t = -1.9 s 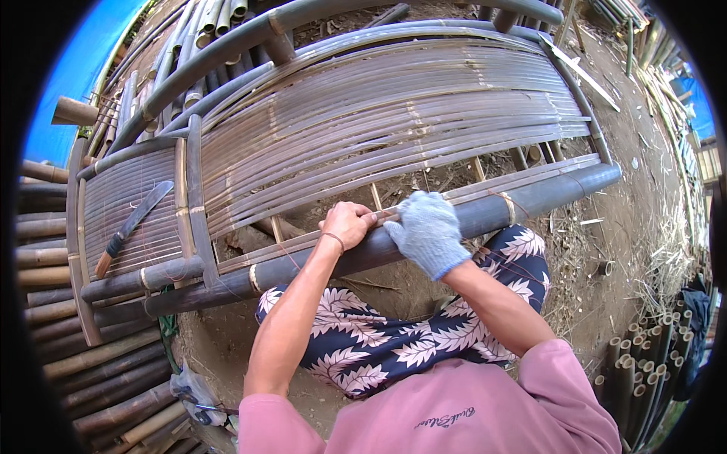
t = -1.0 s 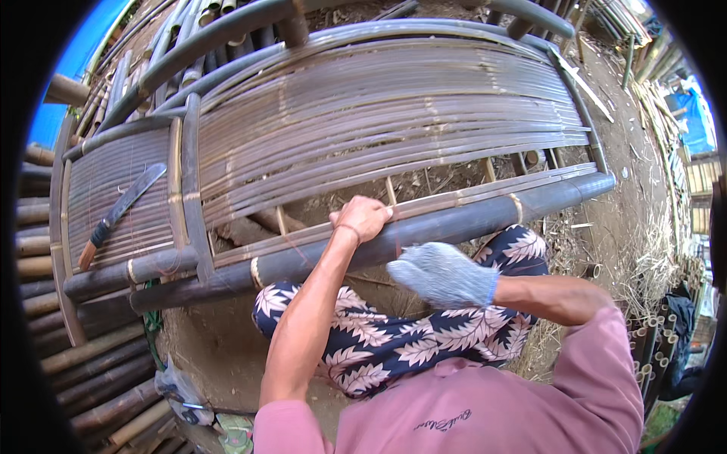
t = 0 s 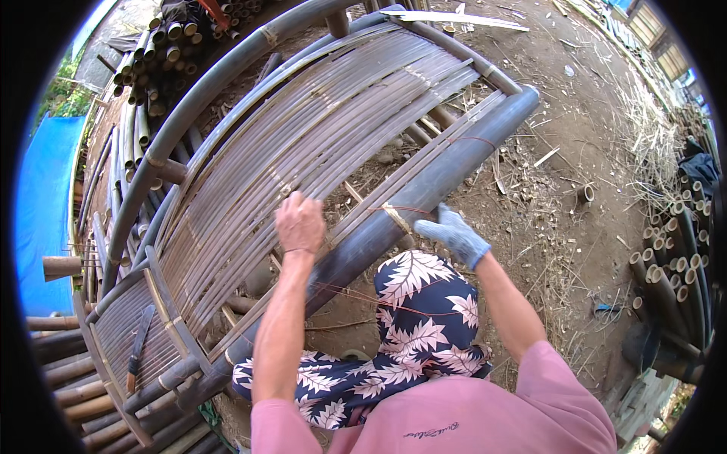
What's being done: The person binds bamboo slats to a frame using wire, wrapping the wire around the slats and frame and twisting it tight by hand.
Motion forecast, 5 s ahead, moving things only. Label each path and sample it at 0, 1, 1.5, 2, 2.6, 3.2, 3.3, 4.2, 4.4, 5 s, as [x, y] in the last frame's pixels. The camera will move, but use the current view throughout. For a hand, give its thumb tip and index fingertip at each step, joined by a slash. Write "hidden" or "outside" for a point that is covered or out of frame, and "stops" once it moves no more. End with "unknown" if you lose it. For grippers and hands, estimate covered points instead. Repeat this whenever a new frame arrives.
thin red wire: [403, 211] [362, 209] [355, 193] [374, 197] [415, 197] [414, 200] [412, 204] [342, 188] [393, 189] [400, 224]
left hand: [322, 200]/[314, 209] [335, 225]/[342, 217] [347, 208]/[344, 209] [346, 211]/[347, 216] [343, 202]/[348, 210] [356, 217]/[356, 224] [352, 220]/[353, 227] [365, 211]/[370, 221] [362, 212]/[364, 221] [367, 217]/[363, 215]
right hand: [424, 226]/[432, 206] [390, 160]/[394, 160] [374, 151]/[365, 148] [425, 169]/[416, 150] [610, 164]/[604, 178] [545, 163]/[551, 141] [484, 132]/[487, 110] [376, 109]/[372, 127] [425, 172]/[431, 169] [436, 244]/[444, 248]

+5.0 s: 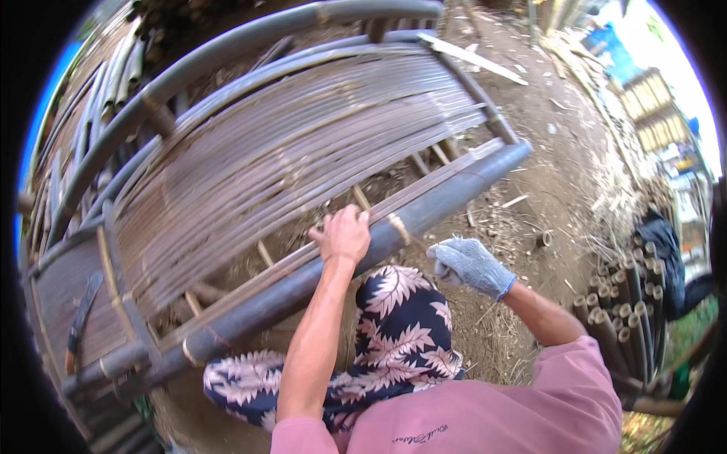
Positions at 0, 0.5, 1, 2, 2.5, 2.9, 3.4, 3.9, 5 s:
thin red wire: [477, 175] [477, 175] [505, 187] [422, 168] [435, 168] [530, 174] [473, 194] [481, 191] [472, 191]
left hand: [364, 221]/[357, 219] [377, 217]/[368, 199] [491, 212]/[496, 186] [415, 172]/[408, 173] [430, 167]/[429, 171] [429, 160]/[429, 167] [543, 195]/[538, 186] [578, 282]/[576, 273] [424, 175]/[416, 185]
right hand: [437, 259]/[439, 265] [507, 218]/[513, 202] [522, 221]/[518, 218] [438, 154]/[436, 156] [442, 170]/[435, 158] [634, 189]/[630, 178] [684, 256]/[688, 244] [530, 197]/[511, 223] [508, 225]/[504, 219]

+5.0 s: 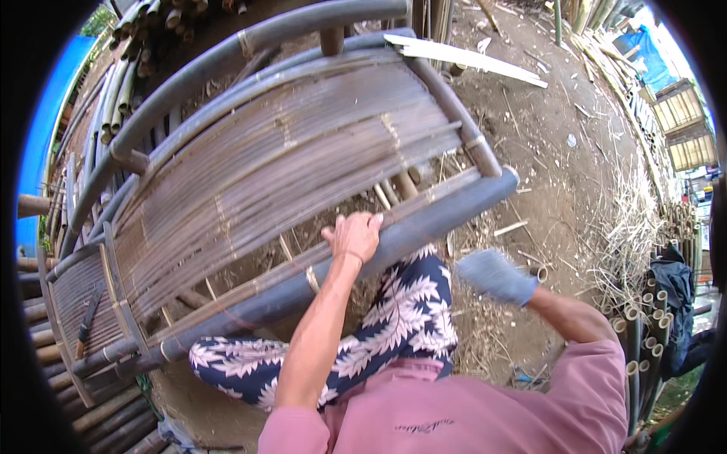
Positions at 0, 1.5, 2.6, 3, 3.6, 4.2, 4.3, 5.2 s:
thin red wire: [420, 241] hidden [380, 204] [383, 198] [461, 201] [407, 209] [399, 210] [417, 230]
long bamboo slat: [301, 221] [381, 210] [310, 249] stops
left hand: [376, 213]/[370, 221] [341, 230]/[339, 222] [381, 202]/[382, 193] [374, 206]/[374, 204] [373, 197]/[376, 193] [389, 209]/[386, 210] [387, 208]/[381, 208] [382, 212]/[379, 211]
right hand: [460, 283]/[457, 275] [451, 170]/[450, 168] [396, 197]/[396, 196] [400, 199]/[398, 178] [597, 218]/[592, 226] [423, 210]/[429, 196] [414, 214]/[418, 208] [453, 260]/[457, 259]

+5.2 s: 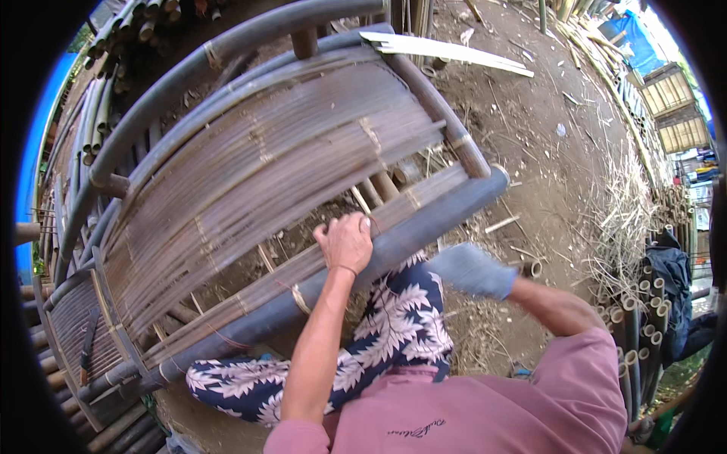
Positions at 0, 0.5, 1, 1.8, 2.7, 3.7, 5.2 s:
thin red wire: hidden hidden hidden [314, 294] [294, 244] [389, 264] [338, 285]
left hand: [365, 221]/[362, 220] [415, 204]/[416, 186] [408, 169]/[396, 178] [269, 244]/[263, 222] [281, 249]/[280, 246] [285, 263]/[285, 267] [259, 274]/[265, 260]
right hand: [441, 269]/[445, 267] [432, 269]/[435, 282] [455, 265]/[447, 269] [354, 324]/[364, 282] [298, 238]/[301, 235] [504, 285]/[511, 266] [367, 327]/[361, 322]

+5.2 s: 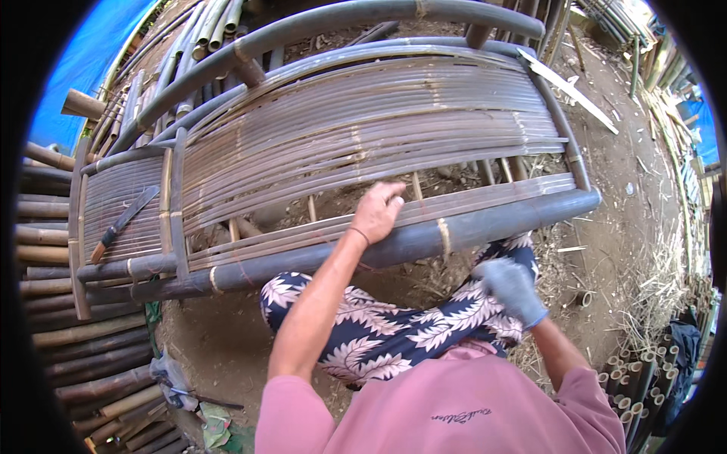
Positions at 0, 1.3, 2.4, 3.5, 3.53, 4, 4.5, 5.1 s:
thin red wire: [361, 263] [350, 209] [349, 264] [356, 247] [353, 248] [358, 236] stops
thin red wire: [454, 244] [414, 215] [414, 215] [414, 215] [414, 215] [414, 215] [414, 215] hidden
thin red wire: [244, 272] [244, 272] [244, 272] [244, 272] [244, 272] [253, 269] [281, 218] [257, 245]
left hand: [394, 204]/[402, 195] [330, 208]/[334, 201] [389, 329]/[390, 319] [328, 226]/[329, 225] [328, 226]/[330, 224] [242, 259]/[252, 251] [274, 215]/[275, 211] [249, 228]/[255, 222]
right hand: [486, 280]/[481, 275] [352, 209]/[356, 209] [347, 246]/[343, 241] [381, 288]/[384, 284] [388, 288]/[390, 284] [557, 198]/[559, 196] [284, 234]/[286, 201] [274, 225]/[280, 223]

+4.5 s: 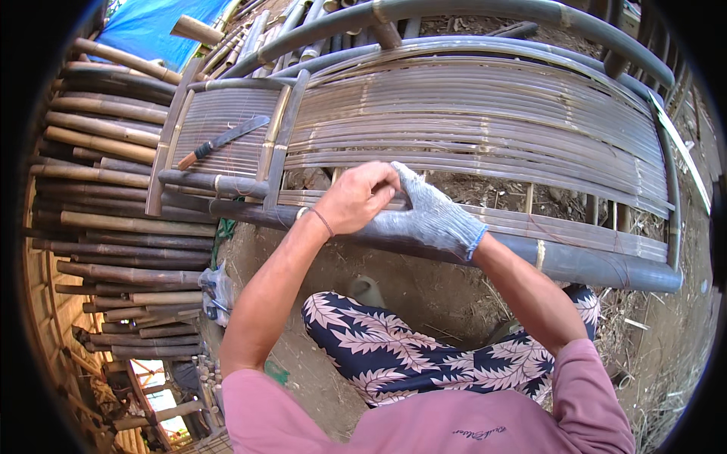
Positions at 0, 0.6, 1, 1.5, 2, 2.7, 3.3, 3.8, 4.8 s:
thin red wire: [392, 191] [356, 213] [324, 198] [462, 273] [354, 206] [349, 197] hidden hidden [445, 228]
long bamboo slat: hidden hidden hidden hidden [476, 191] [476, 191] [476, 191] [491, 192] [500, 224]
left hand: [382, 187]/[385, 183] [349, 193]/[356, 189] [340, 190]/[344, 195] [359, 204]/[361, 212] [352, 207]/[357, 213] [355, 209]/[358, 216] [346, 208]/[347, 200] [323, 178]/[328, 169] [304, 193]/[306, 188]
right hand: [388, 210]/[400, 175] [377, 198]/[383, 198] [333, 209]/[338, 192] outside [367, 215]/[378, 212] [371, 178]/[381, 177] [409, 247]/[416, 240] [476, 173]/[481, 180] [502, 199]/[504, 207]

